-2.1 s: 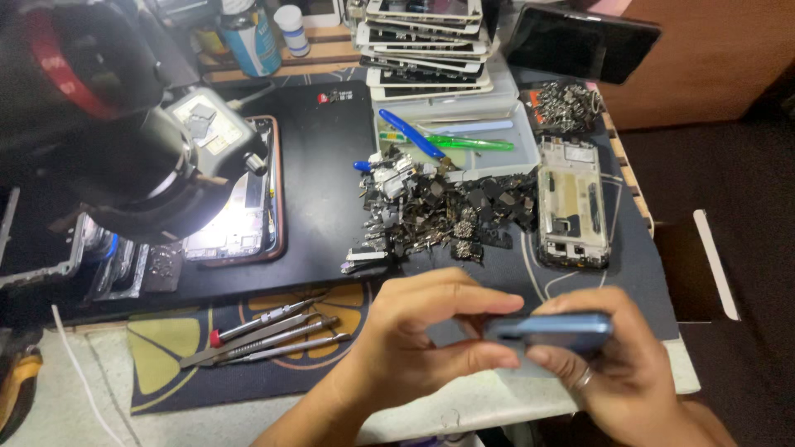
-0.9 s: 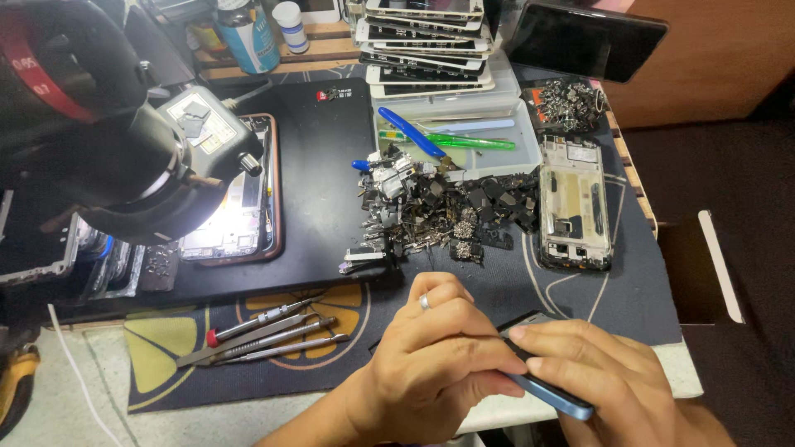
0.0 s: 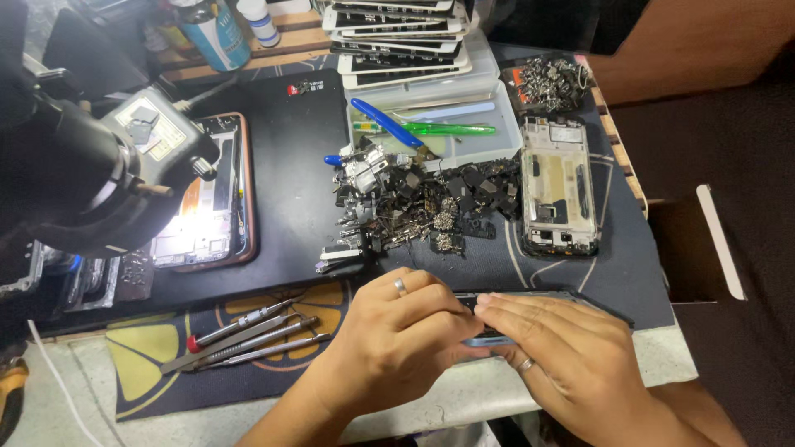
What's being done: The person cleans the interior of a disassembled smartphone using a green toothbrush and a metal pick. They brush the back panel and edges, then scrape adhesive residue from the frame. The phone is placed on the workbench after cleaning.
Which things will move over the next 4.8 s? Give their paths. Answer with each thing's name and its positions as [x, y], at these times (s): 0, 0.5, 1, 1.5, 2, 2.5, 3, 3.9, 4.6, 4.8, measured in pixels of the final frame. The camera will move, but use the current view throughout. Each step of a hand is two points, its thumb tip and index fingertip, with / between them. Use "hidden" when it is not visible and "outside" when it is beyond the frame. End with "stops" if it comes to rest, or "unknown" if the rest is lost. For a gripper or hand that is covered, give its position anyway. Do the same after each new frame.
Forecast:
blue smartphone body without screen: [515, 320] [537, 315] [533, 315] [540, 310] [495, 317] [476, 320] [479, 324] [481, 322] [480, 322] [505, 307]
left hand: [463, 347]/[470, 327] [452, 357]/[437, 333] [450, 357]/[433, 331] [455, 343]/[430, 332] [442, 337]/[419, 320] [454, 335]/[448, 314] [455, 335]/[442, 323] [459, 334]/[444, 323] [458, 337]/[443, 327] [466, 322]/[451, 303]
right hand: [504, 349]/[490, 304] [488, 354]/[481, 324] [484, 355]/[480, 322] [489, 341]/[480, 315] [525, 333]/[509, 300] [490, 338]/[487, 305] [489, 336]/[486, 309] [493, 341]/[489, 310] [494, 338]/[486, 312] [515, 320]/[513, 283]

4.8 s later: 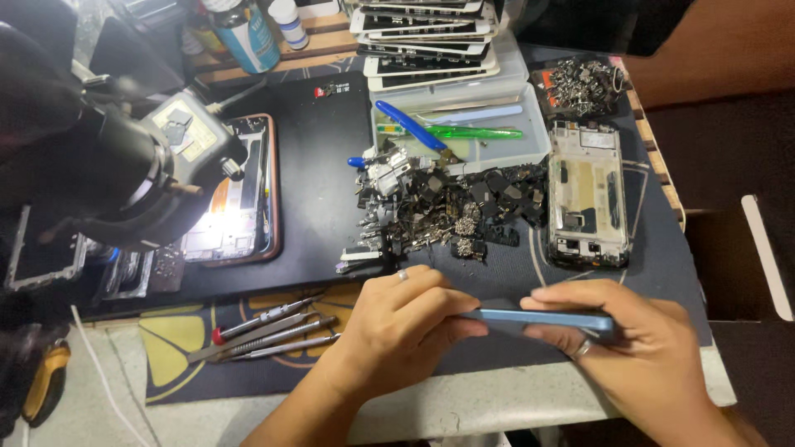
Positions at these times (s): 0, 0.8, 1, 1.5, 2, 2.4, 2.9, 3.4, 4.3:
blue smartphone body without screen: [524, 318] [511, 352] [512, 358] [518, 376] [512, 368] [514, 374] [497, 369] [494, 365] [539, 316]
left hand: [483, 332]/[468, 312] [500, 369]/[488, 332] [503, 374]/[493, 338] [506, 382]/[493, 346] [466, 357]/[491, 355] [503, 415]/[495, 372] outside/[485, 398] [480, 437]/[449, 387] [488, 330]/[473, 304]
right hand: [535, 331]/[534, 293] [530, 367]/[528, 334] [533, 371]/[522, 336] [536, 401]/[528, 358] [553, 393]/[537, 359] [550, 406]/[535, 368] [513, 425]/[514, 385] [557, 410]/[543, 368] [602, 334]/[592, 313]

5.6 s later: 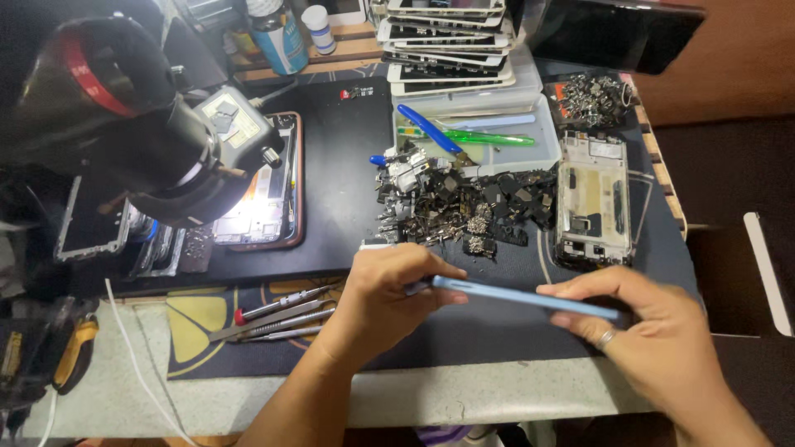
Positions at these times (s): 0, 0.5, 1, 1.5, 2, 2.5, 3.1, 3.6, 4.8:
blue smartphone body without screen: [522, 298] [522, 311] [520, 376] [601, 273] [576, 281] [530, 340] [515, 336] stops
small SIM card tray: hidden hidden hidden hidden hidden [460, 296] [447, 265] [453, 272] [449, 263]
left hand: [461, 300]/[454, 278] [456, 310]/[463, 291] [458, 342]/[482, 337] [412, 343]/[403, 304] [418, 349]/[403, 329] [441, 287]/[437, 275] [422, 256]/[421, 247] [432, 261]/[424, 260] [441, 259]/[436, 254]
right hand: [561, 320]/[558, 299] [569, 330]/[557, 302] [533, 375]/[514, 321] [599, 256]/[606, 246] [574, 258]/[582, 249] [521, 287]/[492, 324] [504, 283]/[483, 320] [517, 284]/[499, 321] [518, 295]/[510, 277]

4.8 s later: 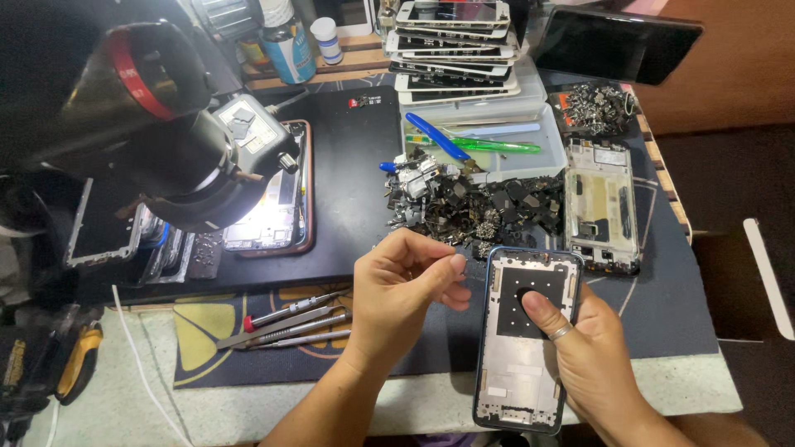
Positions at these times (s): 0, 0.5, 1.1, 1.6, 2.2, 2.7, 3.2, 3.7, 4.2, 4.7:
blue smartphone body without screen: [527, 340] [525, 337] [539, 336] [542, 335] [565, 344] [549, 342] [573, 342] [564, 337] stops
small SIM card tray: [465, 266] [473, 267] [473, 266] [477, 261] [472, 264] [490, 276] [483, 281] [502, 276] [505, 282] [505, 287]
left hand: [456, 261]/[451, 257] [459, 262]/[453, 260] [451, 257]/[462, 255] [457, 266]/[457, 248] [461, 283]/[454, 257] [470, 285]/[475, 263] [469, 281]/[440, 235] [484, 291]/[468, 239] [485, 299]/[473, 242] [485, 302]/[473, 245]
right hand: [531, 297]/[522, 280] [531, 296]/[521, 281] [547, 288]/[536, 277] [549, 287]/[536, 276] [562, 276]/[547, 300] [548, 274]/[530, 301] [586, 278]/[533, 283] [571, 279]/[526, 292] [571, 287]/[532, 299] [574, 287]/[533, 295]

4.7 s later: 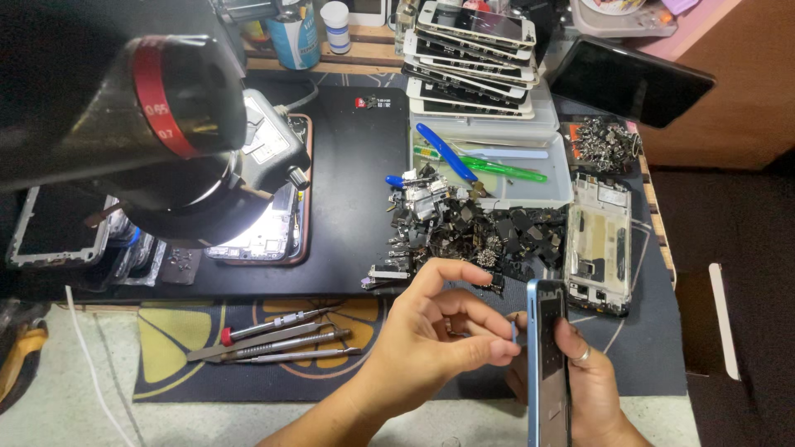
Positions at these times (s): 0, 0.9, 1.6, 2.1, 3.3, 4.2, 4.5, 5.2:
blue smartphone body without screen: [549, 370] [537, 375] [528, 375] [526, 370] [521, 373] [520, 384] [532, 383] [526, 391]
small SIM card tray: [515, 330] [473, 299] [482, 304] [483, 305] [486, 311] hidden hidden hidden
left hand: [495, 345]/[484, 280] [453, 290]/[454, 292] [462, 294]/[461, 300] [458, 296]/[456, 302] [473, 308]/[472, 313] [486, 317]/[490, 316] [499, 337]/[496, 308] [479, 322]/[483, 303]
right hand: [566, 321]/[523, 323] [548, 321]/[515, 309] [543, 326]/[524, 314] [540, 328]/[523, 319] [532, 337]/[521, 322] [530, 337]/[510, 325] [532, 325]/[502, 327] [515, 334]/[481, 339]

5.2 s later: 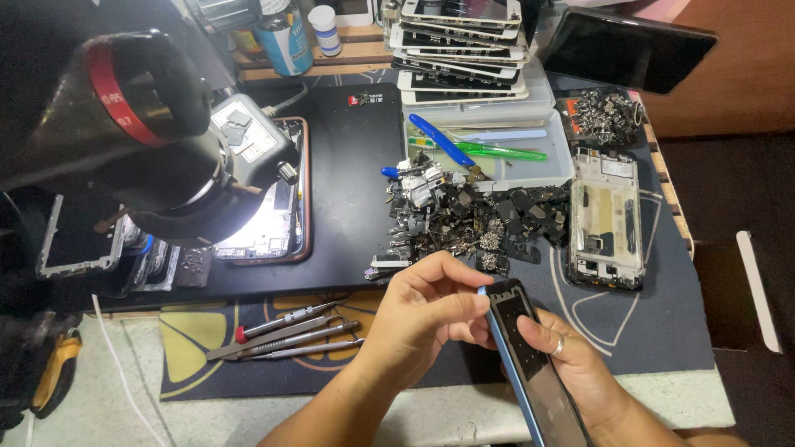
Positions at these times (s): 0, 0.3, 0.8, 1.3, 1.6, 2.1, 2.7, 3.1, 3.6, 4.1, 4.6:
blue smartphone body without screen: [537, 370] [543, 369] [564, 316] [526, 372] [515, 367] [510, 363] [514, 360] [504, 355] [492, 371] [473, 364] [478, 369]
green toothbrush: [483, 149] [483, 149] [483, 149] [483, 149] [483, 149] [519, 153] [553, 28] [420, 397] [393, 401] [501, 400] [506, 403]
left hand: [480, 302]/[483, 283] [496, 326]/[498, 302] [523, 342]/[528, 283] [522, 342]/[504, 333] [534, 270]/[528, 274] [497, 142]/[494, 145] [556, 47]/[554, 5] outside/[401, 428] outside/[382, 427] [473, 443]/[486, 425] [477, 443]/[486, 423]
right hand: [525, 316]/[493, 324] [547, 331]/[518, 334] [583, 302]/[588, 263] [551, 343]/[548, 320] [536, 345]/[538, 322] [530, 346]/[531, 326] [533, 341]/[537, 316] [550, 326]/[532, 318] [533, 394]/[517, 306] [529, 375]/[503, 335] [533, 380]/[508, 331]

